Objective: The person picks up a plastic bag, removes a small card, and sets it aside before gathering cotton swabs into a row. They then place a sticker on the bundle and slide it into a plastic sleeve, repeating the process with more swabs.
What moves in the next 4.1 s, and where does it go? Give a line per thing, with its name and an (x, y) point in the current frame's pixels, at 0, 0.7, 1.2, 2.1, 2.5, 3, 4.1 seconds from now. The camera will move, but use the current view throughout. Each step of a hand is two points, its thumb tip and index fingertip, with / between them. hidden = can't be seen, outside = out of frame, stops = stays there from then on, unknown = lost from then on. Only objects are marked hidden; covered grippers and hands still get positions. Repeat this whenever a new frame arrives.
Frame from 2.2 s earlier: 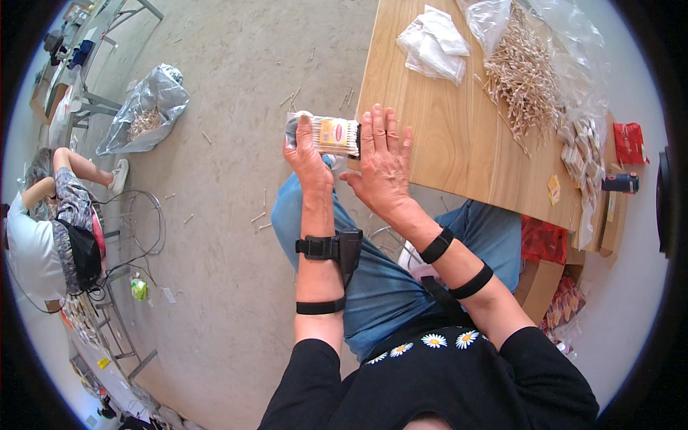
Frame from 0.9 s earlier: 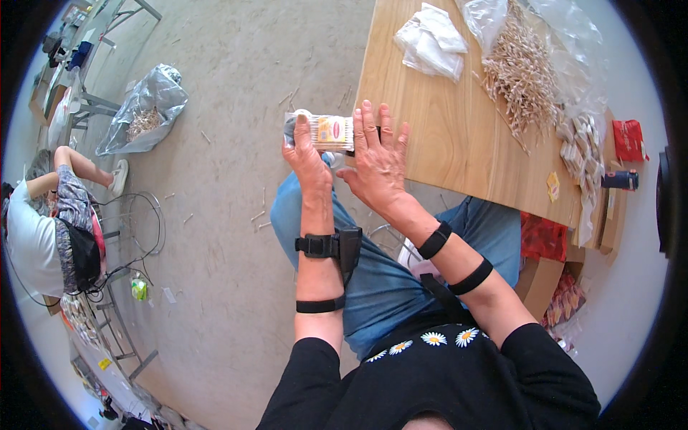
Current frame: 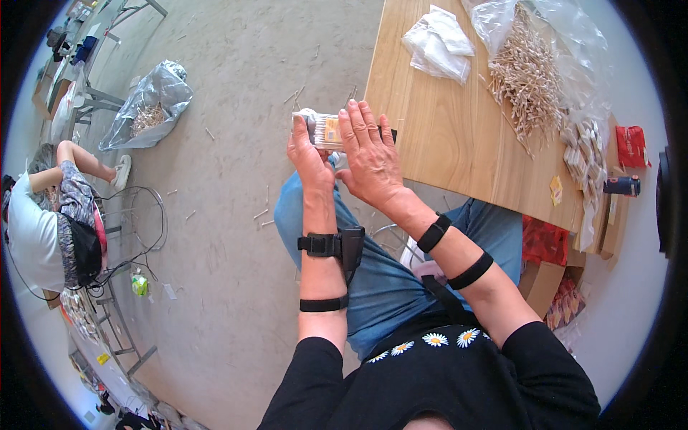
left hand: (294, 116)/(308, 116) (302, 135)/(311, 138) (299, 130)/(311, 133) (305, 112)/(306, 117) (306, 113)/(306, 116) (278, 128)/(281, 134) (448, 190)/(447, 148)
right hand: (342, 171)/(346, 112) (341, 172)/(346, 112) (340, 173)/(345, 114) (345, 174)/(373, 111) (341, 177)/(366, 113) (359, 170)/(383, 118) (476, 166)/(488, 149)

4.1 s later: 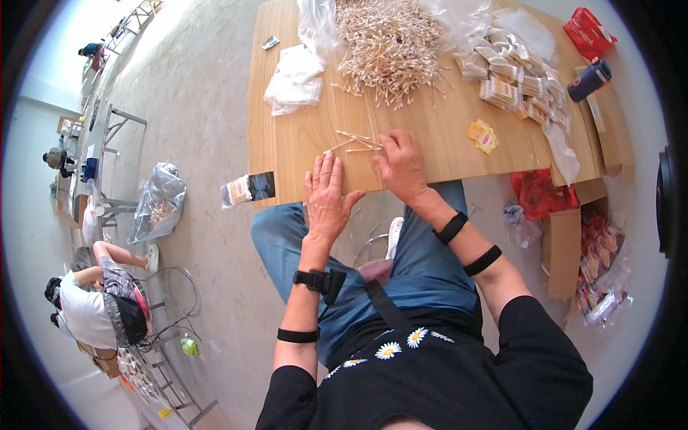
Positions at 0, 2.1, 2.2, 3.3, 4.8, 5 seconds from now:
wooden cotton swab: (361, 149) (359, 145) (359, 145) (347, 161) hidden (349, 167)
wooden cotton swab: hidden hidden hidden (351, 143) (354, 143) (366, 134)
left hand: (360, 193)/(337, 159) (372, 206)/(354, 155) (373, 206)/(354, 155) (360, 207)/(323, 163) unknown
right hand: (376, 160)/(379, 140) (365, 101)/(368, 99) (366, 98)/(369, 97) (362, 162)/(367, 154) (355, 159)/(359, 155) (369, 150)/(370, 144)

